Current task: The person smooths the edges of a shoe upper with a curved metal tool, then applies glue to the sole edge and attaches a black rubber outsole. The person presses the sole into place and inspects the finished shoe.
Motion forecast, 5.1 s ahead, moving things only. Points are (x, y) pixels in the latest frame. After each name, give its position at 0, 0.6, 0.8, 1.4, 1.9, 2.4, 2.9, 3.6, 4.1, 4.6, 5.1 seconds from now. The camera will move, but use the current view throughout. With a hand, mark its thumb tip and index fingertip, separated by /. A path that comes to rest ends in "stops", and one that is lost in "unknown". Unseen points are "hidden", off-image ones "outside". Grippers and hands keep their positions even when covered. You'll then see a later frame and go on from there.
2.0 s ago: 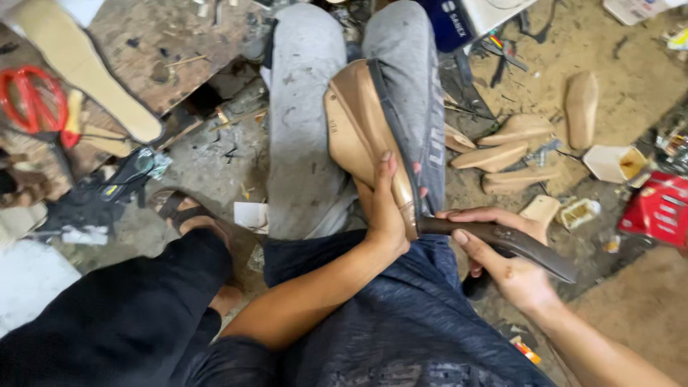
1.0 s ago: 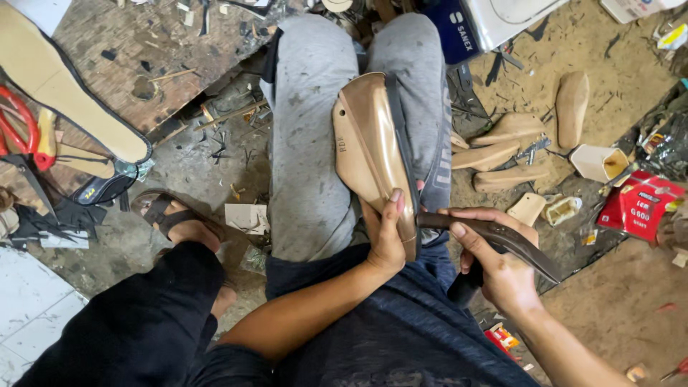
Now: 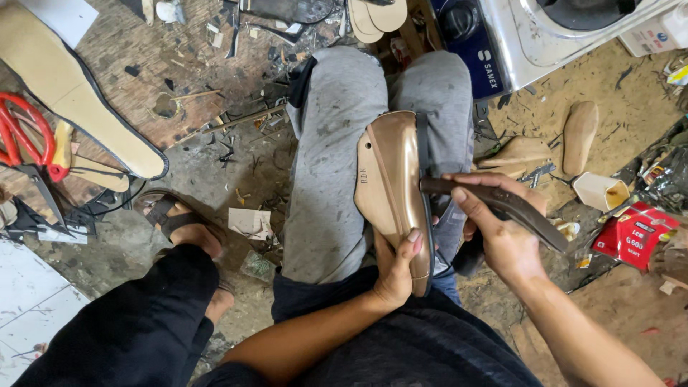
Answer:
bronze shoe on a wooden last: (396, 193) (365, 157) (403, 103) outside outside (529, 9) (415, 59) (421, 40) (405, 44) (382, 197) (382, 222)
curved metal cobbler's hammer with black handle: (492, 209) (459, 303) (443, 305) (462, 283) (465, 283) (464, 305) (450, 320) (450, 320) (450, 320) (470, 325) (492, 251)
left hand: (414, 232)/(405, 205) (383, 208)/(353, 171) (402, 169)/(373, 111) outside outside (494, 67)/(483, 6) (387, 80)/(384, 33) (419, 20)/(408, 32) (380, 59)/(382, 21) (371, 218)/(372, 166) (400, 168)/(402, 142)
right hand: (453, 192)/(454, 180) (426, 287)/(408, 260) (434, 310)/(395, 285) (421, 307)/(399, 287) (414, 301)/(399, 280) (449, 268)/(442, 248) (582, 47)/outside outside (541, 91)/(538, 62) (475, 319)/(450, 299) (478, 224)/(461, 200)

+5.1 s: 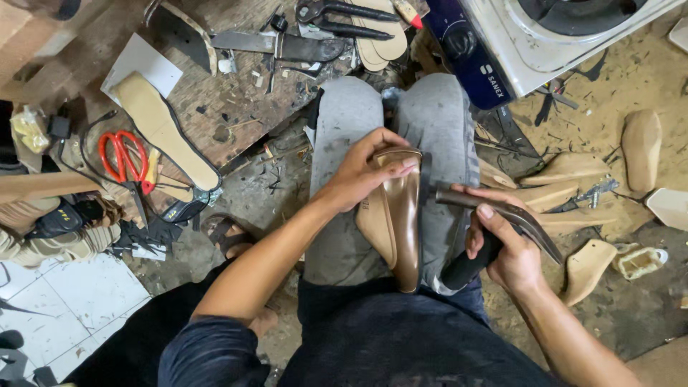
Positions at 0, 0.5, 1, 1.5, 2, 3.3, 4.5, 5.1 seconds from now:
bronze shoe on a wooden last: (396, 218) (391, 205) (388, 191) (386, 195) (385, 197) (405, 207) (387, 218) (391, 195)
curved metal cobbler's hammer with black handle: (489, 226) (472, 200) (472, 156) (478, 163) (481, 172) (493, 275) (487, 266) (491, 287)
left hand: (407, 165)/(409, 143) (405, 156)/(410, 143) (402, 155)/(407, 138) (398, 158)/(408, 144) (400, 168)/(409, 151) (406, 206)/(408, 201) (371, 238)/(375, 223) (392, 223)/(391, 208)
right hand: (485, 211)/(469, 191) (467, 198)/(458, 185) (466, 169)/(458, 156) (463, 181)/(456, 167) (465, 189)/(460, 176) (504, 243)/(484, 213) (487, 243)/(466, 219) (485, 265)/(470, 250)

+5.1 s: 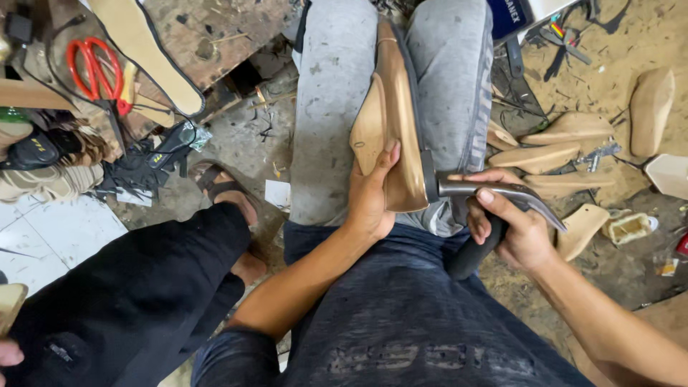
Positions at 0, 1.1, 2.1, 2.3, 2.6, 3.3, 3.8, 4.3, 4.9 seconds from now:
bronze shoe on a wooden last: (391, 124) (404, 115) (405, 115) (405, 114) (407, 116) (407, 117) (405, 114) stops
curved metal cobbler's hammer with black handle: (492, 209) (498, 119) (482, 49) (482, 40) (479, 5) outside outside outside outside
left hand: (390, 153)/(389, 140) (409, 162)/(394, 145) (412, 156)/(396, 141) (413, 156)/(401, 142) (415, 157)/(402, 145) (416, 155)/(403, 140) (412, 155)/(397, 134) stops
right hand: (486, 195)/(471, 182) (458, 157)/(452, 141) (464, 79)/(465, 74) (459, 76)/(465, 68) (452, 62)/(454, 46) (441, 16)/(443, 7) (467, 21)/(458, 13) (437, 21)/(435, 7) (431, 23)/(434, 10)

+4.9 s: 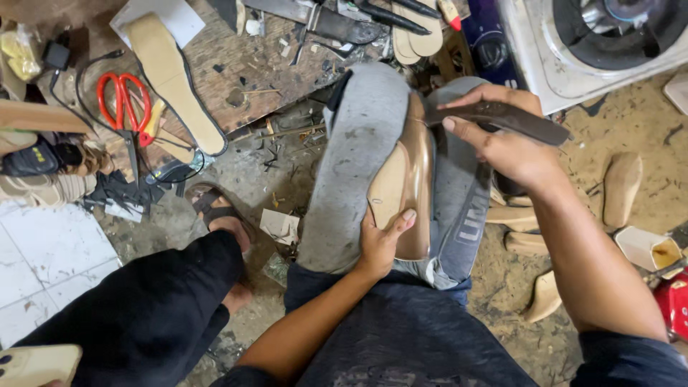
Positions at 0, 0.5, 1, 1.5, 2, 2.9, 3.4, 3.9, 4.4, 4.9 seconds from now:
bronze shoe on a wooden last: (405, 181) (394, 147) (462, 128) (471, 133) (449, 173) (471, 143) (441, 164) (453, 175) (456, 114) (451, 104)
curved metal cobbler's hammer with black handle: (500, 120) (446, 288) (460, 310) (460, 310) (460, 310) (460, 310) (460, 310) (460, 310) (436, 276) (556, 223)
left hand: (410, 216)/(399, 194) (373, 184)/(365, 157) (389, 169)/(383, 82) (429, 207)/(404, 86) (468, 213)/(489, 137) (430, 194)/(393, 121) (441, 136)/(454, 81) (478, 181)/(469, 99) (487, 158)/(489, 44) (476, 138)/(471, 54)
right hand: (447, 124)/(449, 112) (437, 308)/(414, 279) (578, 146)/(584, 100) (576, 152)/(573, 103) (460, 252)/(509, 146) (453, 193)/(489, 142) (412, 236)/(475, 190) (422, 216)/(478, 218) (448, 278)/(442, 245) (504, 235)/(515, 218)

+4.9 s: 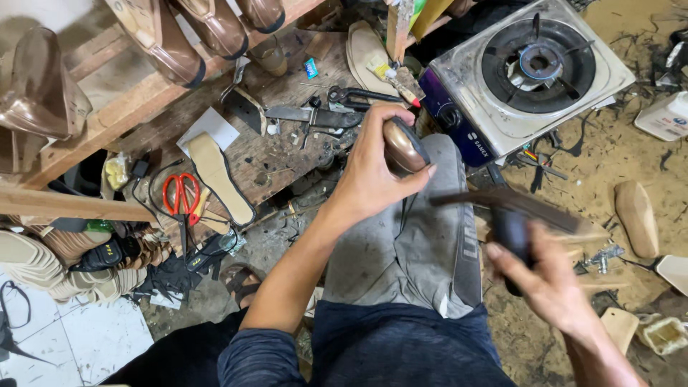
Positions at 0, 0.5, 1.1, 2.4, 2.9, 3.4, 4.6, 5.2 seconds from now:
bronze shoe on a wooden last: (404, 147) (402, 153) (397, 155) (404, 170) (414, 177) (394, 167) (390, 168) (400, 167)
curved metal cobbler's hammer with black handle: (511, 220) (622, 205) (598, 186) (495, 145) (520, 163) (551, 181) (500, 187) (498, 198)
left hand: (431, 168)/(406, 114) (428, 174)/(404, 122) (424, 174)/(398, 122) (426, 191)/(406, 141) (400, 197)/(451, 142) (414, 186)/(434, 124) (415, 189)/(427, 129) (418, 188)/(431, 122)
right hand: (493, 253)/(501, 239) (559, 224)/(548, 211) (556, 227)/(550, 213) (481, 198)/(490, 191) (453, 198)/(466, 173) (496, 205)/(511, 202) (474, 209)/(484, 201) (460, 210)/(468, 194)

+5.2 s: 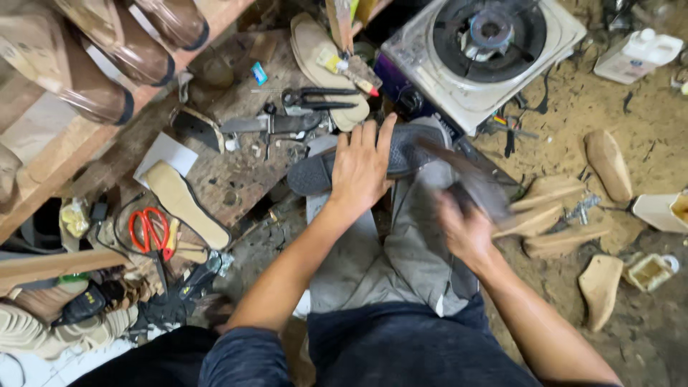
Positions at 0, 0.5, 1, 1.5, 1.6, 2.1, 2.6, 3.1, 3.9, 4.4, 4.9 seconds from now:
bronze shoe on a wooden last: (368, 161) (378, 153) (378, 150) (380, 150) (381, 151) (378, 150) (383, 160) (379, 162) (378, 163) (382, 157) (382, 157)
curved metal cobbler's hammer with black handle: (469, 185) (507, 180) (434, 188) (418, 178) (443, 206) (443, 172) (500, 198) (500, 165) (436, 152) (495, 167) (490, 172)
left hand: (390, 179)/(391, 109) (303, 148)/(310, 146) (320, 137)/(324, 136) (322, 134)/(326, 134) (322, 137)/(324, 139) (319, 140)/(325, 140) (311, 146)/(316, 137) (310, 146)/(323, 148) (325, 149)/(334, 154) (311, 135)/(324, 138) (314, 130)/(325, 137)
right hand: (435, 196)/(441, 178) (463, 198)/(459, 190) (407, 199)/(409, 193) (397, 195)/(399, 183) (406, 206)/(405, 190) (422, 191)/(428, 188) (475, 200)/(498, 187) (455, 166)/(454, 146) (403, 163)/(393, 143) (453, 177)/(447, 155) (450, 177)/(441, 160)

